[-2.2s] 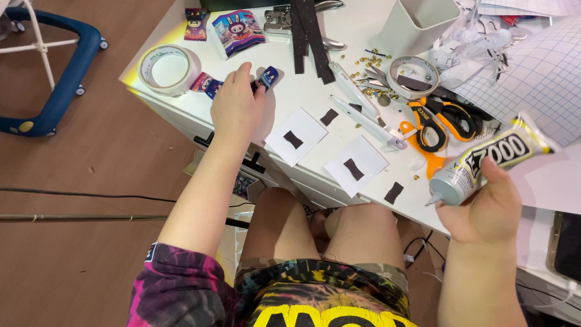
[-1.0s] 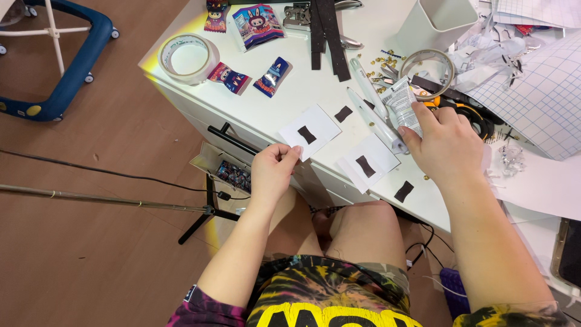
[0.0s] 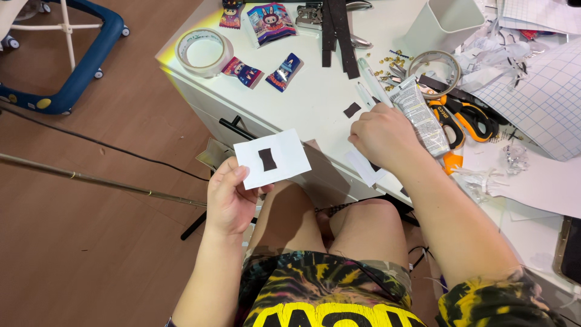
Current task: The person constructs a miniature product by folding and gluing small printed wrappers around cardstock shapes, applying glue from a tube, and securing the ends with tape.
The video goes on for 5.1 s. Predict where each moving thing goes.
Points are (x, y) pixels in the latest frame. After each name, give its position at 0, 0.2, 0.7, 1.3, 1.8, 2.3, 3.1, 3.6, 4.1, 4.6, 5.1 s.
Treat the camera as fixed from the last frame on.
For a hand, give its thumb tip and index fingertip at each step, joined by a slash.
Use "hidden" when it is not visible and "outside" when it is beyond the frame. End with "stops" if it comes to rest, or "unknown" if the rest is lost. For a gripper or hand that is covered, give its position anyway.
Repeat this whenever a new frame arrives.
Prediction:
printed wrapper with white back: (272, 159) (272, 164) (268, 169) (300, 195) (320, 199) (326, 200) (327, 202) (332, 202) (336, 205) (339, 204) (342, 201)
left hand: (245, 167)/(248, 171) (244, 171)/(247, 175) (240, 176)/(244, 179) (267, 186)/(274, 185) (265, 184)/(313, 186) (317, 217)/(320, 186) (307, 206)/(324, 192) (310, 201)/(309, 191) (313, 199)/(312, 194) (317, 198)/(316, 193) (310, 199)/(313, 199)
right hand: (358, 135)/(358, 136) (401, 111)/(396, 106) (392, 152)/(387, 148) (358, 169)/(354, 155) (326, 233)/(319, 225) (330, 221)/(338, 212) (328, 217)/(333, 211) (329, 219)/(372, 176) (330, 220)/(375, 178) (332, 218)/(374, 174) (335, 215)/(377, 171)

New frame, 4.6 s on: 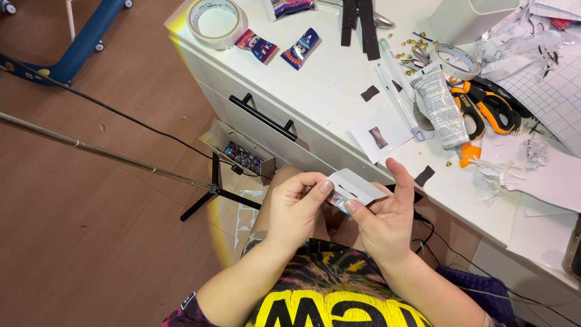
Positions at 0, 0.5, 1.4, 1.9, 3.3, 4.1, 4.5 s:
printed wrapper with white back: (352, 190) (355, 187) (343, 168) (339, 173) (333, 190) (342, 197) (343, 198)
left hand: (332, 182)/(330, 177) (324, 183)/(326, 184) (332, 195)/(332, 183) (332, 201)/(339, 192) (308, 188)/(311, 179) (338, 220)/(333, 178) (339, 220)/(334, 179)
right hand: (345, 204)/(393, 160) (349, 201)/(397, 157) (337, 188)/(339, 185) (339, 192)/(342, 193) (413, 171)/(408, 162) (357, 204)/(358, 183) (351, 205)/(351, 184)

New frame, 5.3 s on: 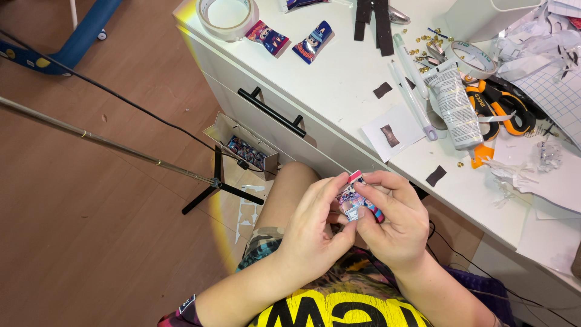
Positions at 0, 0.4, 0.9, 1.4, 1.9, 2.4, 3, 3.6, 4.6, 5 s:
printed wrapper with white back: (358, 198) (361, 212) (361, 203) (365, 203) (363, 206) (355, 191) (361, 207) (365, 202) (359, 217) (357, 216)
left hand: (352, 219)/(347, 175) (345, 199)/(344, 171) (342, 200)/(343, 186) (348, 210)/(345, 201) (338, 200)/(340, 199) (326, 198)/(325, 191) (335, 209)/(337, 206) (335, 206)/(335, 202) (328, 211)/(331, 204) (324, 201)/(325, 206)
right hand: (365, 202)/(360, 187) (356, 214)/(354, 193) (363, 208)/(373, 177) (361, 208)/(389, 162) (382, 202)/(400, 168) (368, 208)/(379, 190) (354, 227)/(354, 205) (361, 209)/(359, 202) (351, 221)/(350, 214) (347, 222)/(345, 212)

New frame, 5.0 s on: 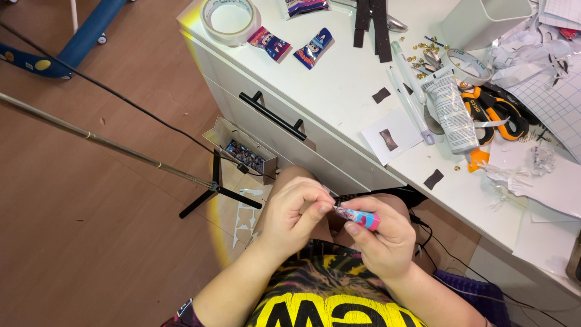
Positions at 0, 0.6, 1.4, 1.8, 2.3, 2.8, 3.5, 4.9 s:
printed wrapper with white back: (358, 217) (344, 218) (342, 206) (343, 211) (348, 206) (348, 206) (344, 206) (355, 252)
left hand: (326, 202)/(326, 207) (335, 227)/(345, 194) (328, 203)/(329, 201) (328, 200)/(331, 202) (336, 208)/(336, 203) (334, 207)/(331, 205) (321, 195)/(319, 200) (331, 247)/(329, 246)
right hand: (347, 224)/(346, 213) (351, 236)/(352, 218) (334, 215)/(341, 189) (335, 213)/(339, 197) (338, 210)/(344, 195) (337, 212)/(346, 191) (344, 225)/(339, 207) (363, 261)/(366, 252)

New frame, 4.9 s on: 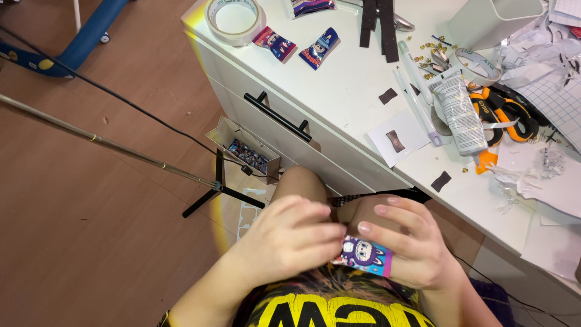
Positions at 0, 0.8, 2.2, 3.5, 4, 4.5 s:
printed wrapper with white back: (361, 255) (362, 235) (370, 217) (369, 201) (348, 122) (347, 91)
left hand: (338, 250)/(335, 249) (326, 227)/(335, 214) (354, 226)/(343, 225) (348, 199)/(346, 199) (332, 126)/(329, 128) (341, 87)/(329, 86)
right hand: (370, 265)/(372, 255) (365, 251)/(365, 232) (378, 225)/(362, 213) (371, 210)/(373, 205) (444, 145)/(435, 138) (458, 75)/(463, 67)

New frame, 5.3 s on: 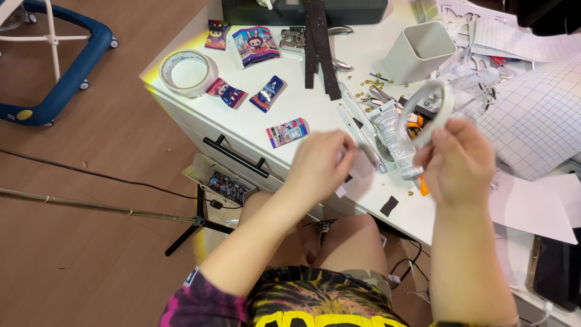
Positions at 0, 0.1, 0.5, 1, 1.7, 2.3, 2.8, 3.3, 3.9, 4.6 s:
thin white tape roll: (427, 114) (406, 150) (376, 202) (405, 208) (373, 215) (381, 232) (389, 230) (374, 229) (417, 211) (427, 129)
small black cardstock piece: (357, 171) (362, 178) (338, 226) (325, 223) (332, 234) (334, 227) (334, 237) (333, 227) (265, 199) (312, 218)
left hand: (346, 149)/(342, 153) (356, 182)/(351, 180) (336, 228)/(330, 224) (320, 221)/(317, 214) (321, 239)/(336, 222) (331, 242)/(335, 218) (331, 244)/(340, 232) (328, 240)/(333, 234) (262, 198)/(266, 195) (309, 227)/(311, 220)
right hand: (436, 127)/(438, 124) (417, 162)/(413, 161) (363, 222)/(363, 214) (358, 215)/(366, 207) (337, 238)/(340, 232) (337, 236)/(338, 235) (342, 231)/(347, 228) (333, 243)/(337, 226) (386, 219)/(386, 205) (370, 179)/(375, 177)

